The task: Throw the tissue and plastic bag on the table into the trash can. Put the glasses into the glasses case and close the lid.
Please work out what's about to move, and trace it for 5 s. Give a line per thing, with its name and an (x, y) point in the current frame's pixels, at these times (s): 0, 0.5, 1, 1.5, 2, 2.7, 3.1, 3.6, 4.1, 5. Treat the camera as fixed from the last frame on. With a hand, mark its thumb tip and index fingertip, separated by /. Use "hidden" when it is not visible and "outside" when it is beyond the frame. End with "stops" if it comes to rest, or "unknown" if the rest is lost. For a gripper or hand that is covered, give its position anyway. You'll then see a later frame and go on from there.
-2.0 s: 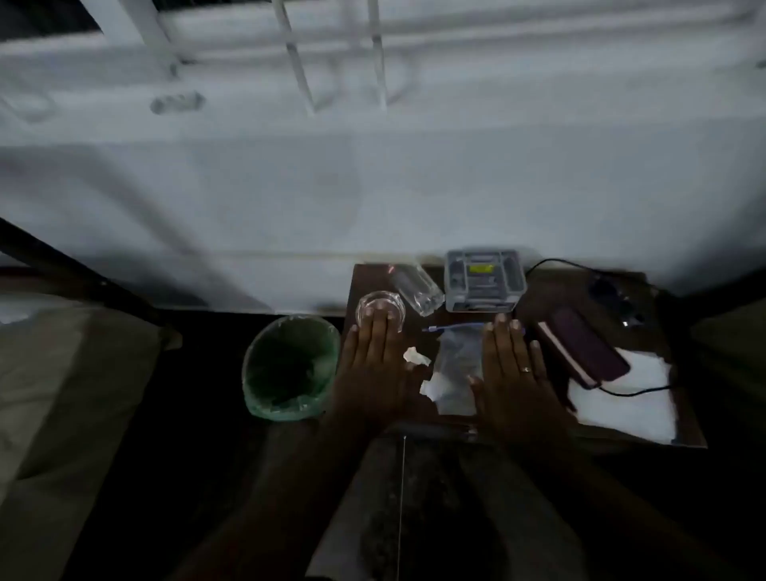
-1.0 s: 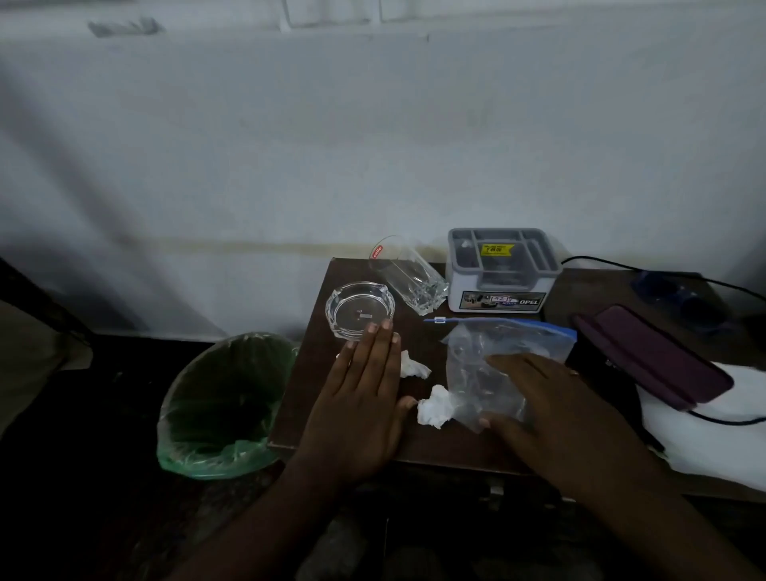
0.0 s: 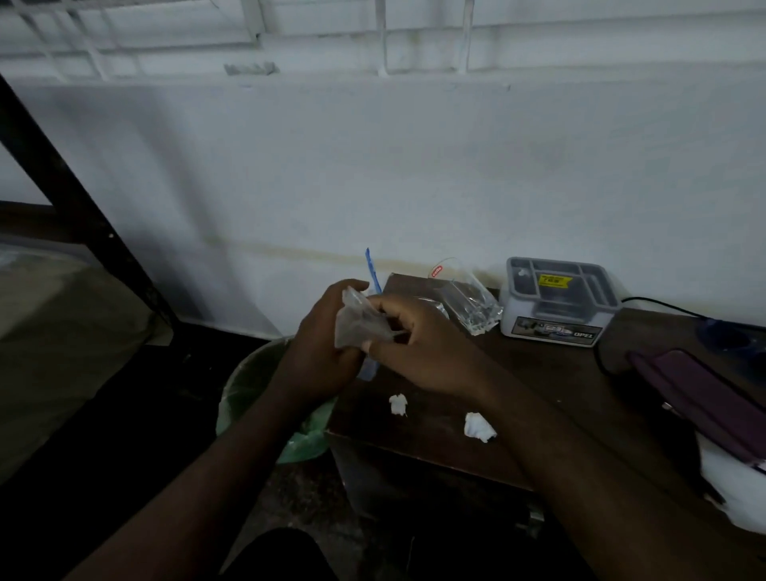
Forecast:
clear zip plastic bag: (363, 323) (379, 325) (364, 329) (347, 334) (336, 343) (289, 338) (263, 367) (303, 410) hidden hidden
crumpled white tissue: (461, 380) (461, 380) (435, 369) hidden hidden hidden hidden hidden hidden hidden
crumpled white tissue: (397, 405) (397, 405) (397, 405) (383, 401) (382, 402) hidden hidden hidden hidden hidden
crumpled white tissue: hidden (407, 366) (407, 366) (407, 366) (389, 365) (348, 324) hidden hidden hidden hidden
purple glasses case: (703, 401) (703, 401) (703, 401) (703, 401) (703, 401) (703, 401) (703, 401) (703, 401) (703, 401) (689, 374)
left hand: (363, 327)/(373, 303) (370, 335)/(383, 303) (356, 336)/(371, 309) (343, 337)/(354, 313) (331, 350)/(346, 317) (301, 334)/(281, 307) (274, 354)/(255, 354) (301, 274)/(296, 291) (613, 290)/(608, 313) (631, 328)/(659, 366)
right hand: (363, 342)/(350, 307) (494, 408)/(477, 406) (437, 376)/(427, 358) (381, 418)/(376, 410) (396, 380)/(382, 370) (337, 324)/(327, 309) (287, 340)/(295, 331) (317, 288)/(325, 298) (638, 313)/(632, 309) (739, 343)/(713, 321)

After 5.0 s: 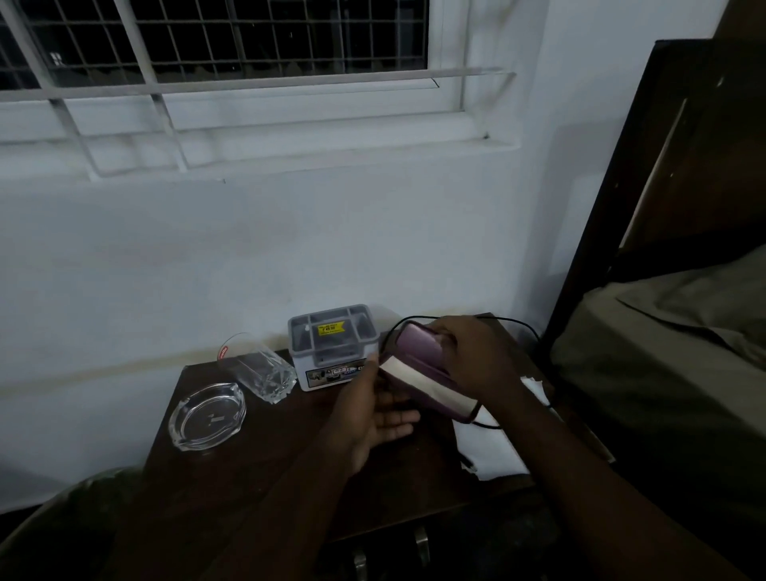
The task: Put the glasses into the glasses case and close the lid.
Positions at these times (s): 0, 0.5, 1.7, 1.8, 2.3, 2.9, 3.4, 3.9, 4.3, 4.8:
purple glasses case: (429, 374) (372, 404) (373, 384) (372, 387) (377, 390) (378, 403) (388, 393) (444, 332) (442, 338) (436, 339)
blue glasses: (474, 333) (474, 333) (375, 401) (372, 410) (382, 408) hidden hidden hidden hidden hidden
black charging cable: (509, 320) (509, 320) (509, 320) (509, 320) (509, 320) (509, 320) (509, 320) (392, 335) (393, 332) (402, 298)
left hand: (376, 355)/(407, 376) (325, 401)/(350, 399) (332, 395)/(363, 390) (331, 396)/(363, 391) (328, 394)/(358, 387) (352, 398)/(357, 393) (360, 387)/(370, 384) (425, 401)/(398, 388) (424, 399)/(398, 381) (411, 302)/(397, 285)
right hand: (445, 340)/(430, 328) (388, 331)/(394, 348) (387, 395)/(372, 379) (387, 403)/(372, 387) (414, 346)/(410, 351) (402, 392)/(409, 367) (401, 426)/(403, 375) (440, 358)/(458, 330) (440, 356)/(470, 322) (409, 312)/(390, 276)

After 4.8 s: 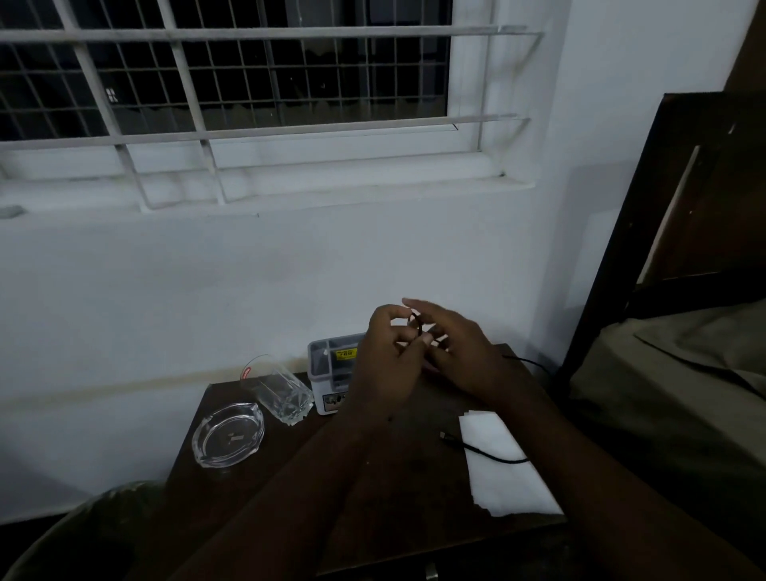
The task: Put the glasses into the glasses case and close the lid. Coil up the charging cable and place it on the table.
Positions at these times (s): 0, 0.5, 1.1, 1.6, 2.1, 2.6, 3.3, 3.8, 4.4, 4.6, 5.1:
purple glasses case: (445, 373) (414, 384) stops
black charging cable: (418, 328) (349, 281) (347, 258) (302, 286) (308, 246) (310, 257) (313, 293) (317, 285) (314, 308) (317, 308) (317, 313)
left hand: (426, 333)/(413, 316) (357, 266)/(369, 244) (321, 286)/(346, 293) (286, 227)/(304, 231) (288, 209)/(305, 215) (297, 261)/(319, 283) (310, 266)/(330, 290) (288, 242)/(307, 273) (293, 264)/(308, 294) (302, 264)/(313, 298) (317, 273)/(326, 297)
right hand: (424, 343)/(407, 307) (365, 274)/(362, 273) (363, 242)/(361, 247) (313, 292)/(316, 307) (328, 242)/(327, 262) (327, 225)/(327, 231) (330, 255)/(326, 262) (326, 271)/(312, 282) (313, 309)/(299, 303) (316, 311)/(302, 306) (308, 326)/(326, 291)

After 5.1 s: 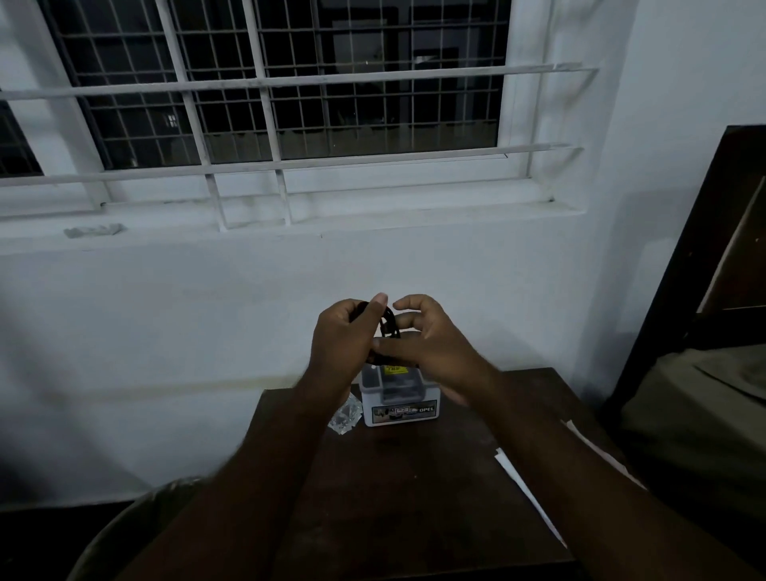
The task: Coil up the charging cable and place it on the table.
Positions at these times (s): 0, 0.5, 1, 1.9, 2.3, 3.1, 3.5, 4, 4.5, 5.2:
black charging cable: (382, 329) (376, 333) (388, 346) (382, 354) (390, 353) (397, 370) (393, 372) (407, 383) (432, 374) (479, 420)
left hand: (381, 292)/(387, 314) (377, 294)/(373, 323) (382, 302)/(393, 327) (388, 314)/(379, 340) (393, 328)/(391, 348) (386, 344)/(396, 358) (383, 341)/(393, 355) (400, 346)/(404, 369) (422, 373)/(430, 378) (464, 433)/(458, 413)
right hand: (373, 341)/(387, 309) (386, 317)/(387, 338) (407, 319)/(398, 316) (391, 347)/(390, 330) (401, 345)/(387, 341) (400, 364)/(421, 355) (392, 372)/(396, 353) (402, 379)/(409, 404) (439, 370)/(433, 368) (490, 411)/(492, 407)

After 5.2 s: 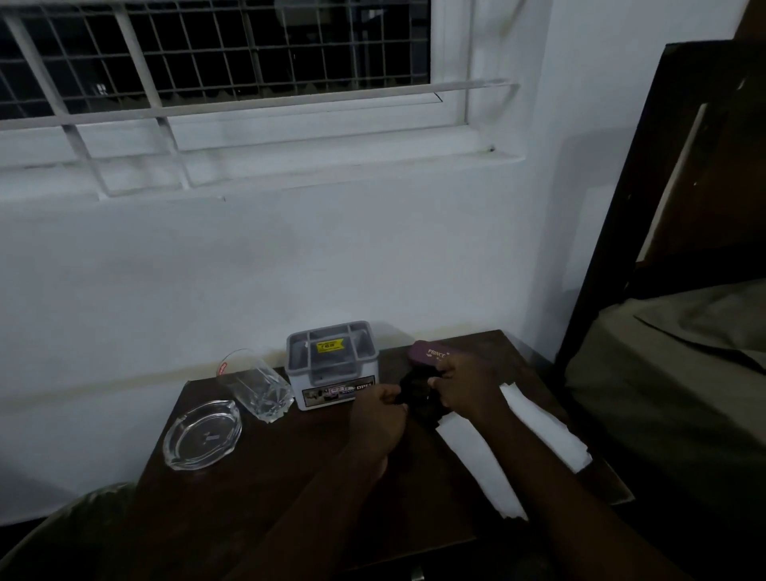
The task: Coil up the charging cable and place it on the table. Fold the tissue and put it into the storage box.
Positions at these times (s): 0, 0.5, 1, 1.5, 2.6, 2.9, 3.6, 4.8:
purple glasses case: (432, 355) (445, 356) (467, 348) stops
black charging cable: (420, 392) (420, 389) (422, 363) stops
grey storage box with yellow sticker: (333, 363) (333, 363) (333, 363) (333, 363) (335, 364) (343, 381) (344, 391) (344, 391)
stack of white tissues: (491, 458) (491, 458) (491, 458) (491, 458) (488, 447) (512, 447) (463, 455) (463, 439)
left hand: (403, 407)/(398, 386) (421, 410)/(430, 379) (423, 378)/(426, 367) (429, 376)/(429, 357) (345, 391)/(348, 376) (353, 453)/(358, 418) (438, 480)/(435, 441) (448, 449)/(436, 412)
right hand: (431, 381)/(434, 377) (454, 371)/(453, 344) (459, 371)/(475, 342) (462, 363)/(488, 335) (512, 435)/(504, 425) (466, 436)/(460, 426) (469, 408)/(473, 391) (475, 408)/(481, 381)

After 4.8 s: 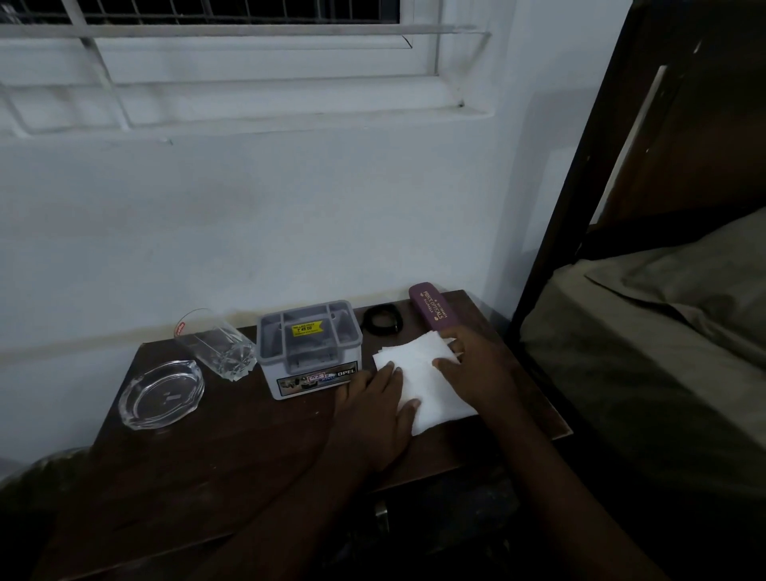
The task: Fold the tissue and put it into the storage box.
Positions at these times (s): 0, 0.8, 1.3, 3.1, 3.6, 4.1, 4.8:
white tissue sheet: hidden (414, 391) (401, 363) (340, 304) stops
left hand: (411, 398)/(400, 366) (387, 384)/(373, 346) (394, 395)/(395, 375) unknown
right hand: (437, 361)/(443, 336) (393, 389)/(405, 399) (411, 373)/(418, 373) (340, 325)/(341, 319) (460, 363)/(463, 364) (438, 350)/(453, 346) (448, 364)/(434, 352)

